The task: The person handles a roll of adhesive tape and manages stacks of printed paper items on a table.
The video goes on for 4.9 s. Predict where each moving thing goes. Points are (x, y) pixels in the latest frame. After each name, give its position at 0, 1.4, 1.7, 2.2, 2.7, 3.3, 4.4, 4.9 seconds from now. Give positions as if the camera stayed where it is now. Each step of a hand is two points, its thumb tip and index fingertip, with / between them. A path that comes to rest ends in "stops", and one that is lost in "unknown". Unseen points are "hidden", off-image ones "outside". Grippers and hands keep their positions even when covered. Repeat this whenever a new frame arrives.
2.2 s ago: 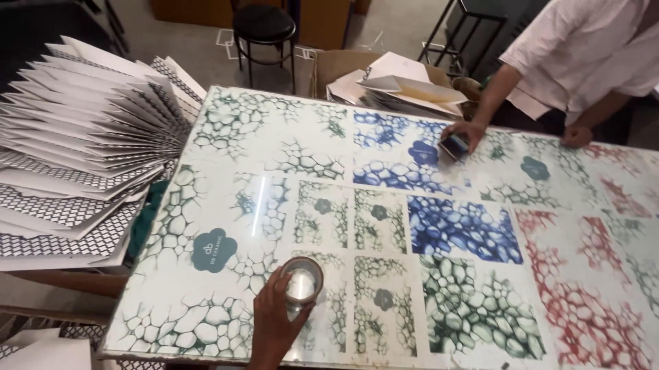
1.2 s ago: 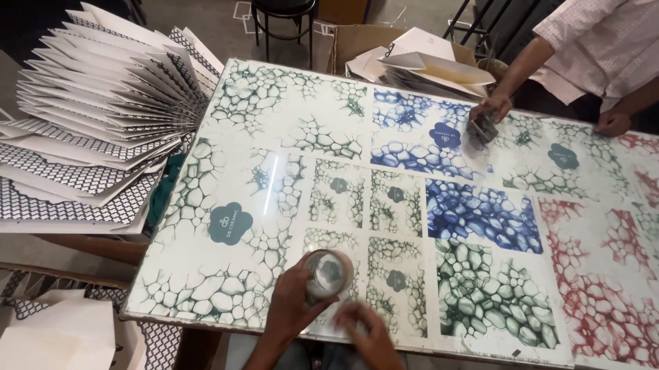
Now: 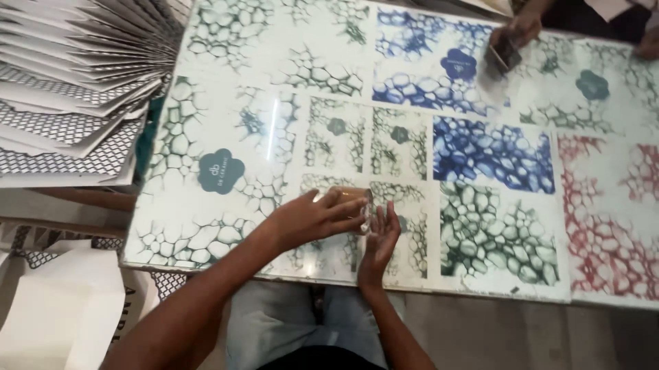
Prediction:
roll of brown adhesive tape: (350, 208) (350, 188) (318, 196) (313, 208) (359, 219) (358, 214) (334, 226) (345, 214)
left hand: (329, 219)/(365, 215) (327, 196)/(369, 190) (309, 149)/(289, 105) (301, 238)/(305, 221) (337, 242)/(353, 203) (328, 223)/(361, 192) (340, 253)/(333, 223) (312, 241)/(349, 213)
right hand: (371, 235)/(390, 206) (355, 221)/(375, 201) (376, 223)/(389, 204) (335, 233)/(352, 208) (358, 228)/(383, 202) (375, 233)/(389, 205) (342, 235)/(357, 215) (373, 228)/(373, 216)

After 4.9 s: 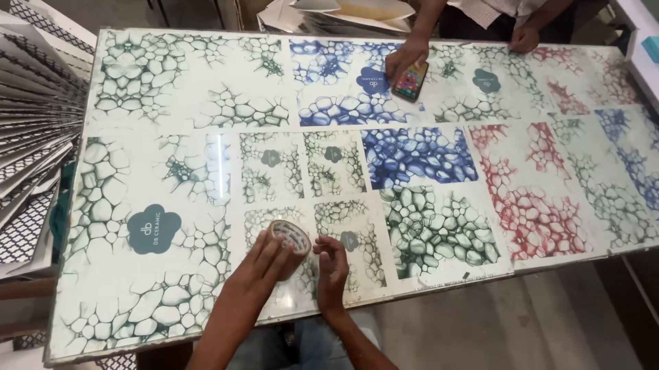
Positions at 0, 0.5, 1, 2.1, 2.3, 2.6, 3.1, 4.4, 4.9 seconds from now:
roll of brown adhesive tape: (287, 245) (276, 300) (271, 260) (305, 242) (313, 269) (294, 279) (295, 280) (305, 250) (287, 257)
left hand: (259, 280)/(290, 243) (292, 293)/(271, 254) (266, 254)/(259, 245) (262, 271)/(306, 236) (275, 240)/(257, 203) (314, 298)/(302, 252) (283, 294)/(307, 267) (293, 259)/(288, 222) (291, 289)/(289, 249)
right hand: (321, 252)/(320, 240) (313, 252)/(305, 247) (309, 255)/(300, 248) (332, 259)/(337, 232) (335, 258)/(340, 232) (314, 253)/(304, 250) (325, 247)/(309, 248) (353, 253)/(340, 231) (317, 249)/(309, 241)

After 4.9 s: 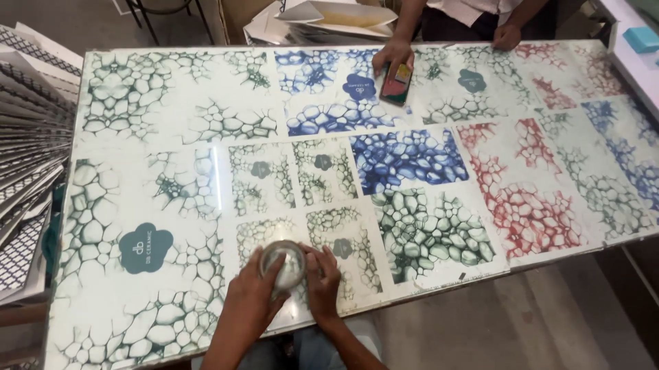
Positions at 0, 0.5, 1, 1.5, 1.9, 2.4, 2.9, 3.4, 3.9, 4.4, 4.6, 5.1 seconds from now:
left hand: (287, 299)/(283, 258) (292, 294)/(274, 270) (294, 292)/(276, 269) (293, 292)/(279, 267) (292, 291)/(275, 268) stops

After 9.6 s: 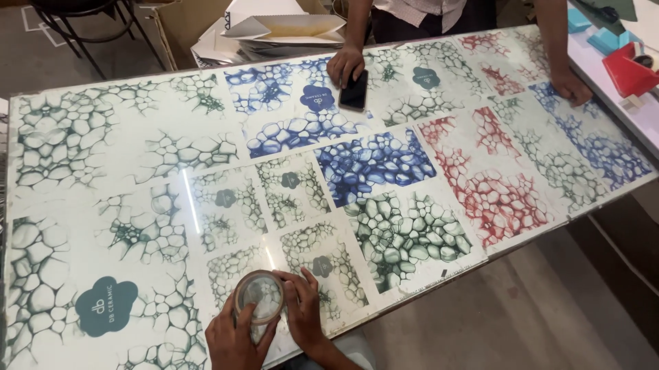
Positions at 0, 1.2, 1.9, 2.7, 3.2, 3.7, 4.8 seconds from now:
left hand: (272, 325)/(250, 301) (273, 322)/(250, 299) (270, 321)/(248, 300) (273, 323)/(251, 300) (269, 322)/(249, 299) (268, 317)/(240, 295) (266, 327)/(216, 299)
right hand: (289, 280)/(274, 276) (290, 278)/(275, 274) (288, 280)/(274, 275) (288, 279)/(275, 276) (290, 281)/(283, 267) (266, 296)/(273, 268) (276, 291)/(275, 271)

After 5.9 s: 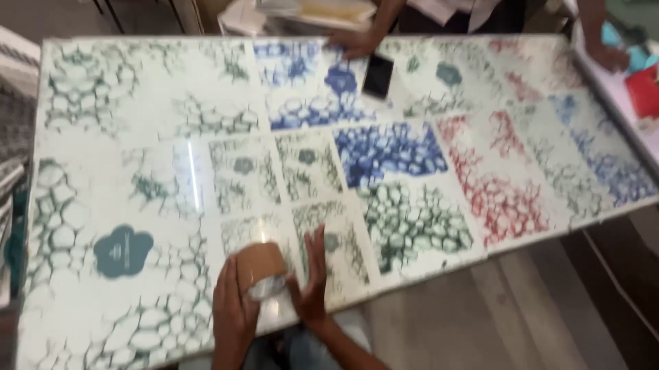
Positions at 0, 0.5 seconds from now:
right hand: (291, 278)/(308, 238) (272, 285)/(283, 247)

